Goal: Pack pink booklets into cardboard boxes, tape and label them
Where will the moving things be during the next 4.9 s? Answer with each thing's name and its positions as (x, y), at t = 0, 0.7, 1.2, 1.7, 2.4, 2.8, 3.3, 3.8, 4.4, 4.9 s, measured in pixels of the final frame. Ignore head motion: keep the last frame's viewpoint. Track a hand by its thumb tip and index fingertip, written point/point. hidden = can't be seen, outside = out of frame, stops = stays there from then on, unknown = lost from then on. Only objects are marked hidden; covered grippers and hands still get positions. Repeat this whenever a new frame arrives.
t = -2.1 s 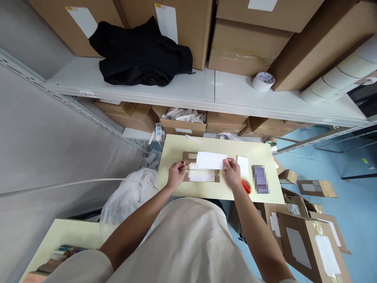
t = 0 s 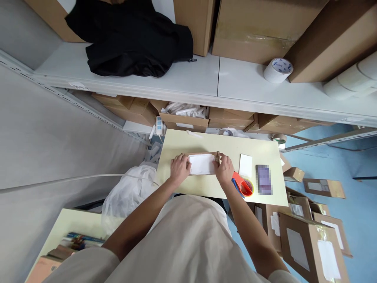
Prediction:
small taped cardboard box: (202, 164) (202, 163) (237, 181) outside hidden hidden hidden hidden hidden hidden
white shipping label: (201, 164) (201, 164) (247, 186) outside hidden hidden hidden hidden hidden hidden
orange and blue tape dispenser: (243, 185) (243, 185) (243, 185) (243, 185) (239, 182) (246, 166) (284, 81) (268, 84) stops
left hand: (190, 164)/(190, 162) (192, 169)/(185, 155) (235, 178)/(231, 163) outside (220, 204)/(217, 200) (208, 192)/(207, 188) (193, 186)/(195, 181) (233, 158)/(236, 147) (177, 212)/(174, 201) (157, 257)/(151, 247)
right hand: (215, 161)/(217, 155) (213, 169)/(220, 157) (273, 201)/(271, 195) outside (239, 194)/(245, 182) (249, 178)/(249, 172) (289, 94)/(297, 80) (279, 100)/(288, 83) (217, 181)/(210, 172) (189, 197)/(182, 191)

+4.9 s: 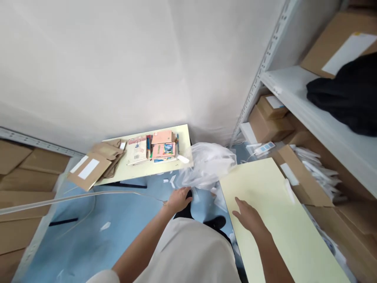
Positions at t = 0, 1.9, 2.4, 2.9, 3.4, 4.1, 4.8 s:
pink booklet with picture cover: (164, 149) (204, 183) (278, 255) (307, 270) (312, 274) (313, 264) (308, 269)
left hand: (191, 198)/(193, 189) (199, 182)/(199, 185) (250, 237)/(246, 234) (275, 248)/(269, 237) (282, 247)/(278, 242) (286, 245)/(283, 244) (278, 245)/(277, 241)
right hand: (237, 211)/(235, 199) (220, 183)/(226, 181) (305, 271)/(299, 265) outside/(333, 282) outside/(345, 277) outside/(345, 281) outside

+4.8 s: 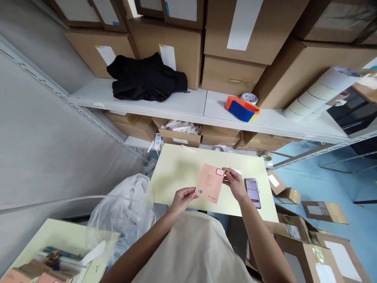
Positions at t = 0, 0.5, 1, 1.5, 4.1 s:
pink booklet with picture cover: (210, 183) (209, 177) (205, 180) (197, 179) (173, 157)
left hand: (197, 193)/(199, 189) (197, 186)/(200, 187) (197, 183)/(197, 182) (189, 188)/(190, 177) (248, 116)/(239, 110)
right hand: (225, 171)/(222, 170) (218, 168)/(218, 169) (216, 175)/(214, 163) (208, 178)/(205, 178) (250, 114)/(256, 111)

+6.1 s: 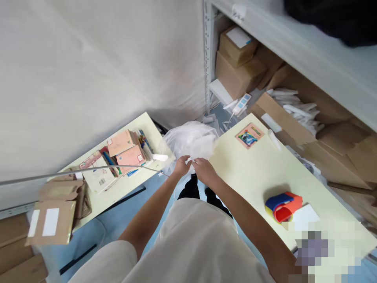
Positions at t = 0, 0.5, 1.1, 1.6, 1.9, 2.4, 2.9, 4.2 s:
white foam wrapping sheet: hidden (193, 148) (219, 152) (227, 181) (208, 165) (209, 163) (228, 157) (215, 148)
left hand: (190, 162)/(191, 157) (192, 152)/(189, 139) (187, 158)/(191, 157) (184, 164)/(190, 163) (183, 158)/(179, 160) (193, 143)/(196, 146) (230, 151)/(240, 140) (240, 143)/(243, 141)
right hand: (197, 169)/(192, 166) (200, 145)/(199, 142) (266, 139)/(268, 133) (188, 167)/(183, 147) (206, 165)/(206, 148) (236, 186)/(237, 175) (272, 184)/(273, 180) (256, 146)/(254, 146)

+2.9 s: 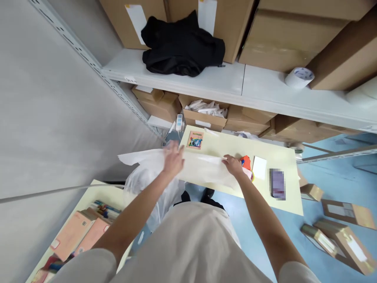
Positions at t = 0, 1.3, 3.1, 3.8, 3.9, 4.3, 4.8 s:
pink booklet with picture cover: (195, 140) (198, 143) (216, 171) (224, 172) (224, 172) (211, 167) (222, 171)
white foam wrapping sheet: (186, 165) (177, 165) (181, 166) (191, 166) (192, 165) (186, 165) (200, 166)
left hand: (182, 160)/(183, 148) (192, 149)/(193, 146) (211, 165)/(213, 172) (219, 174)/(219, 175) (221, 172)/(222, 176) (204, 166)/(206, 170) unknown
right hand: (224, 161)/(224, 158) (201, 144)/(201, 145) (209, 184)/(210, 175) (225, 177)/(226, 174) (224, 175)/(226, 173) (207, 175)/(210, 171) (223, 175)/(226, 174)

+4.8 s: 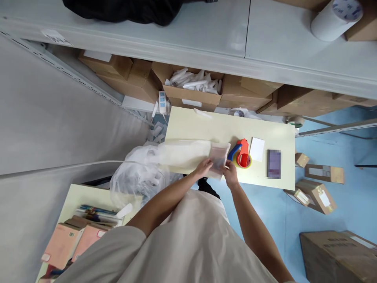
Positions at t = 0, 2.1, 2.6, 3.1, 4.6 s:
pink booklet with picture cover: (218, 159) (204, 155) (190, 140) (178, 117) (173, 136)
white foam wrapping sheet: (193, 156) (204, 155) (190, 140) (179, 118) (173, 136)
right hand: (219, 165)/(222, 162) (202, 162)/(205, 156) (195, 156)/(199, 147) unknown

